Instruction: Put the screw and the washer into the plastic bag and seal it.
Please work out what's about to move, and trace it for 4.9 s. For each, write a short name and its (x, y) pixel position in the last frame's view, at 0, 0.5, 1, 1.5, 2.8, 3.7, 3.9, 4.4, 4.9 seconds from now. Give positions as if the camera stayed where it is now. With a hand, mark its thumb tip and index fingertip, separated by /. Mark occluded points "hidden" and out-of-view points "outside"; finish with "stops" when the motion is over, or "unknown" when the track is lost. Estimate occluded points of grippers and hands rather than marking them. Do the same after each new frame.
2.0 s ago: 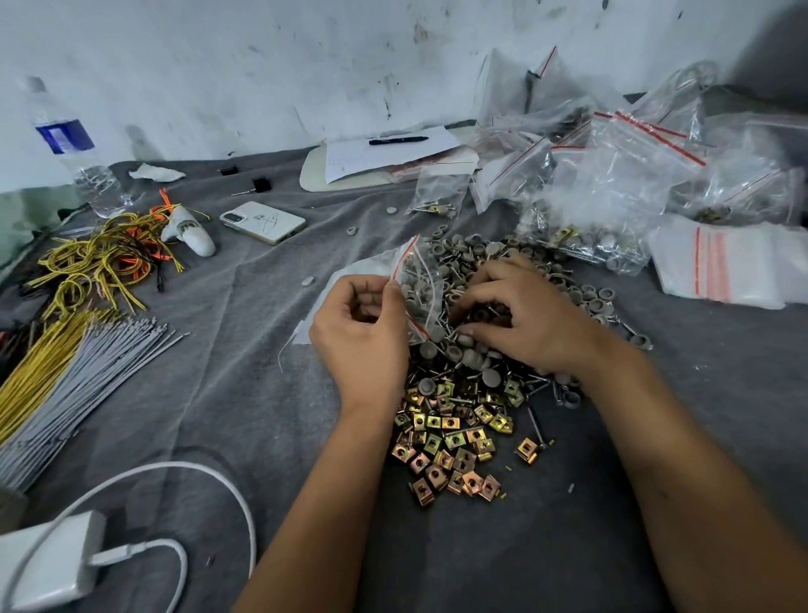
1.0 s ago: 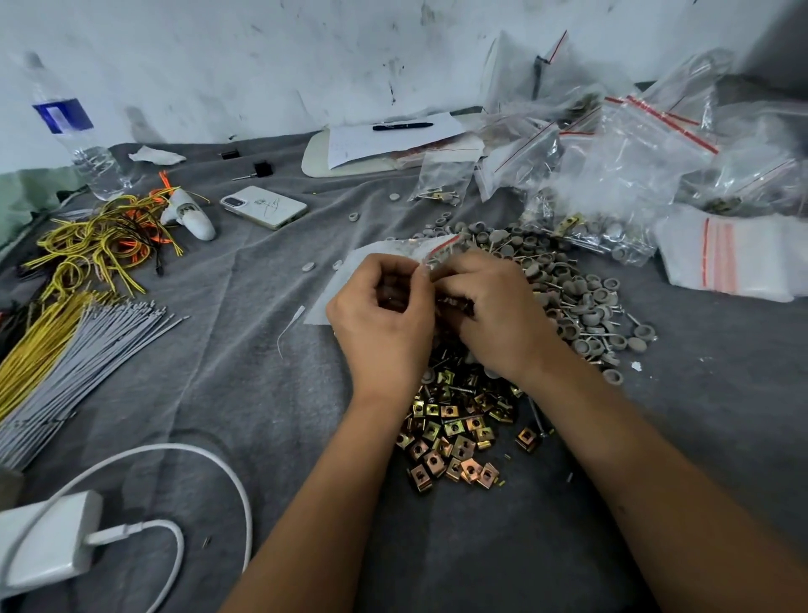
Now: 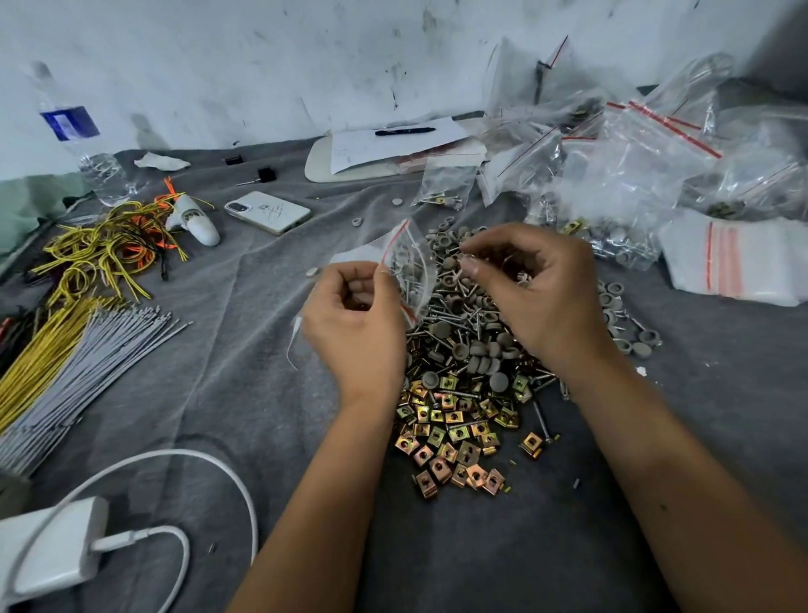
clear zip bag with hardware: (401, 265) (408, 267) (403, 266) (406, 266) (398, 269) (404, 263) (384, 266) (393, 264) (358, 259)
silver screw: (460, 257) (440, 267) hidden hidden hidden hidden hidden hidden hidden
left hand: (375, 272)/(381, 275) (391, 272)/(397, 277) (377, 273)/(383, 275) (377, 275)/(384, 276) (368, 273)/(374, 275) (384, 268)/(387, 275) (350, 269)/(354, 269) (373, 269)/(378, 274) (420, 270)/(419, 276)
right hand: (465, 264)/(465, 244) (447, 276)/(450, 265) (441, 323)/(444, 305) (440, 326)/(447, 315) (438, 315)/(445, 296) (436, 294)/(432, 277) (426, 314)/(439, 303) (458, 273)/(458, 267) (442, 286)/(436, 271)

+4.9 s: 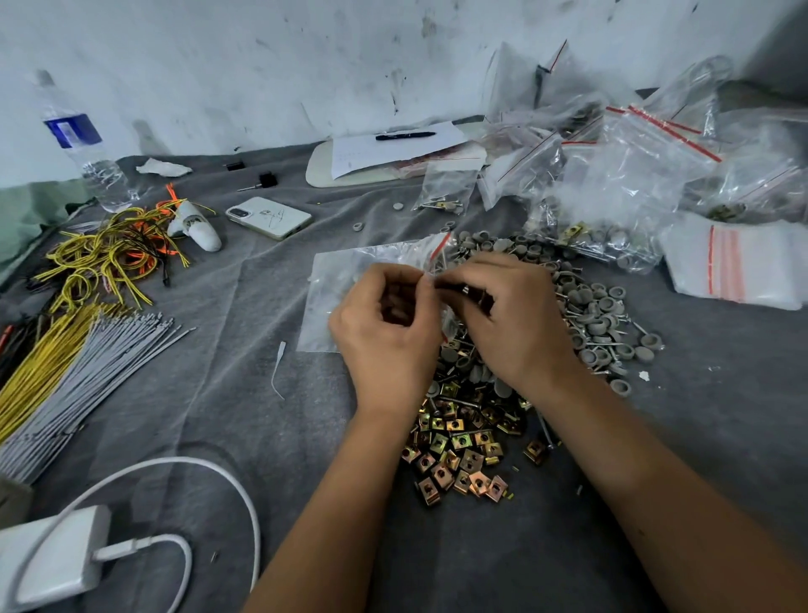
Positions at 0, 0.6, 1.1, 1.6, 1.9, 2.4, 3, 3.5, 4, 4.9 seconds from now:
clear zip bag with hardware: (360, 265) (391, 275) (399, 274) (406, 275) (390, 259) (338, 293) (341, 294) (338, 288) (343, 293) (344, 282)
left hand: (421, 276)/(421, 282) (359, 274)/(364, 277) (371, 274)/(376, 278) (384, 274)/(388, 280) (400, 277)/(403, 282) (409, 291)/(435, 278) (432, 286)/(436, 289) (430, 284)/(430, 283) (440, 288)/(442, 288) (429, 282)/(432, 281)
right hand: (443, 292)/(437, 277) (443, 333)/(444, 323) (457, 290)/(451, 289) (452, 302)/(464, 298) (449, 301)/(440, 290) (446, 292)/(438, 279) (456, 300)/(438, 273) (455, 313)/(433, 296) (448, 318)/(434, 312) (432, 311)/(422, 315)

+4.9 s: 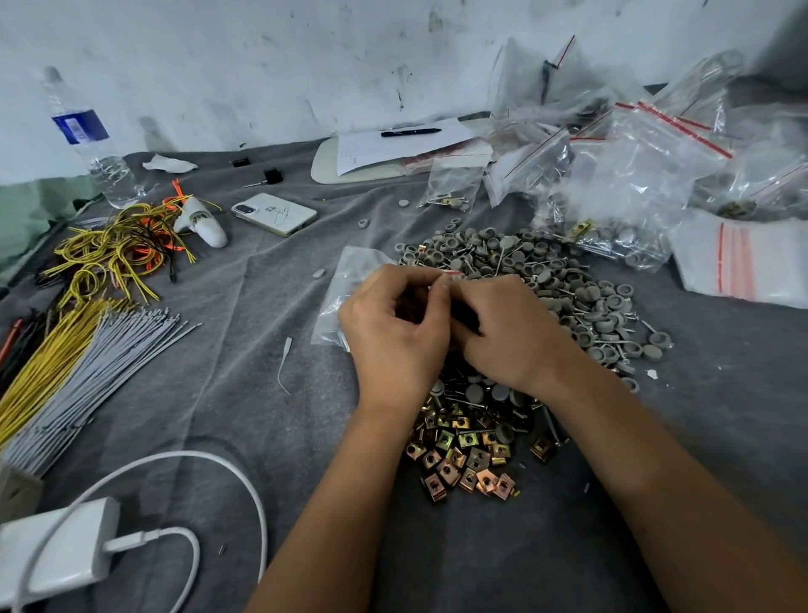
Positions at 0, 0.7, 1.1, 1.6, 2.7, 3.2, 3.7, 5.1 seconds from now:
clear zip bag with hardware: (351, 278) (390, 278) (390, 285) (394, 288) (416, 289) (382, 289) (387, 287) (329, 298)
left hand: (436, 279)/(439, 278) (354, 283)/(363, 258) (351, 291)/(362, 271) (354, 290)/(365, 272) (389, 288)/(405, 269) (344, 287)/(354, 269) (349, 288)/(361, 271) (405, 290)/(423, 279)
right hand: (438, 308)/(429, 312) (446, 327)/(439, 315) (432, 346)/(420, 329) (436, 360)/(424, 332) (437, 301)/(437, 271) (417, 380)/(412, 368) (428, 329)/(427, 325) (447, 294)/(432, 275)

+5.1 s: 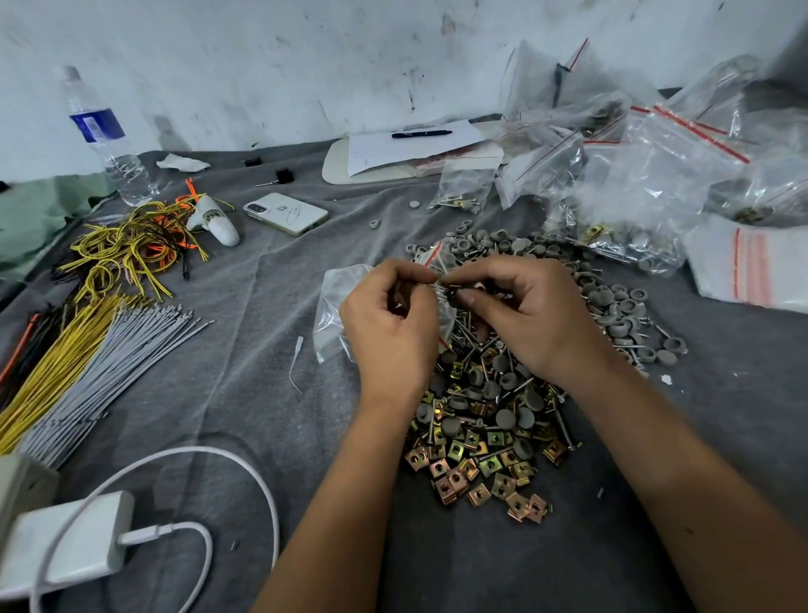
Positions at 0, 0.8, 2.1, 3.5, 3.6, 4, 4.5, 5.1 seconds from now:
clear zip bag with hardware: (343, 297) (348, 305) (413, 285) (428, 289) (433, 289) (341, 305) (352, 307) (350, 307)
brass clip nut: (449, 289) (421, 266) hidden hidden hidden hidden hidden hidden
left hand: (418, 291)/(437, 280) (428, 286)/(430, 271) (382, 289)/(385, 269) (400, 292)/(415, 275) (404, 292)/(423, 278) (414, 292)/(436, 279) (444, 289)/(442, 307) (457, 310)/(453, 296)
right hand: (461, 295)/(446, 276) (428, 271)/(417, 269) (446, 343)/(423, 320) (463, 315)/(446, 301) (465, 321)/(449, 303) (470, 300)/(457, 286) (468, 298)/(465, 276) (471, 290)/(471, 276)

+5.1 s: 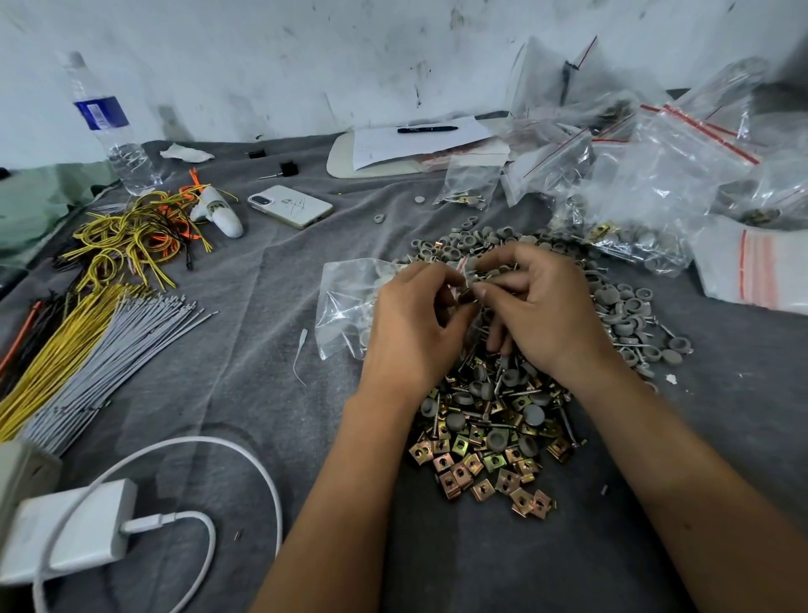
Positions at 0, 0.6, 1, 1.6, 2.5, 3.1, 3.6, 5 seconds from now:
clear zip bag with hardware: (356, 301) (351, 301) (439, 276) (428, 255) (476, 274) (489, 325) (486, 332) (476, 318)
left hand: (463, 305)/(460, 291) (452, 301)/(448, 289) (424, 268)/(418, 251) (418, 252)/(404, 242) (430, 253)/(455, 282) (456, 268)/(457, 255) (458, 272)/(456, 273) (437, 273)/(433, 270)
right hand: (477, 286)/(478, 271) (477, 291)/(465, 285) (477, 272)/(479, 269) (436, 301)/(445, 303) (524, 164)/(513, 184) (481, 253)/(483, 255) (478, 269)/(476, 262) (511, 251)/(508, 244)

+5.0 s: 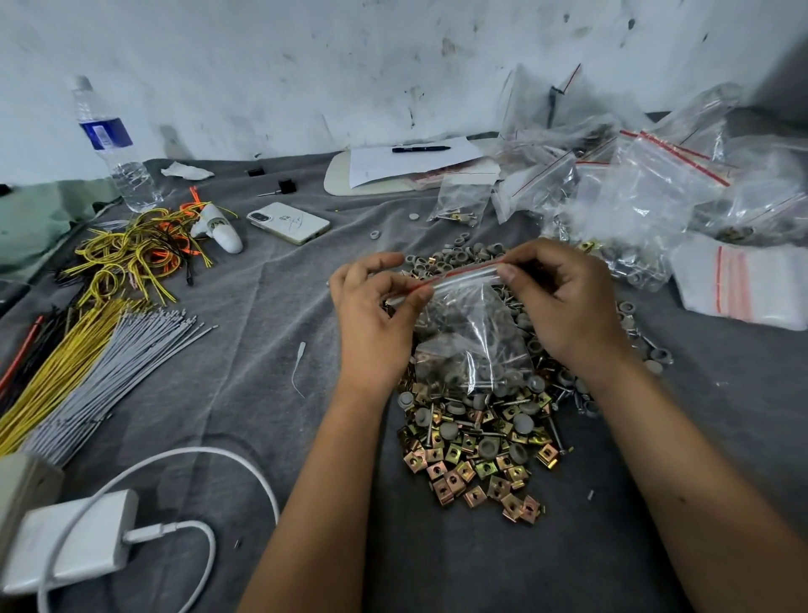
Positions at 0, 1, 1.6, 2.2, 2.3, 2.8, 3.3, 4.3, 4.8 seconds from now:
clear zip bag with hardware: (467, 331) (467, 327) (469, 324) (609, 190) (616, 164) (614, 205) stops
empty clear zip bag: (747, 282) (747, 282) (747, 282) (747, 282) (747, 282) outside outside (383, 262) (416, 261)
left hand: (430, 288)/(426, 285) (417, 283)/(415, 292) (426, 278)/(427, 281) (575, 218)/(573, 222) (600, 202)/(596, 203) outside (804, 201)/(787, 246) (451, 260)/(428, 289) (430, 280)/(448, 295)
right hand: (499, 267)/(496, 261) (511, 260)/(509, 256) (511, 258)/(510, 261) (713, 162)/(709, 157) (764, 182)/(777, 171) outside outside (444, 296)/(458, 313) (457, 288)/(458, 307)

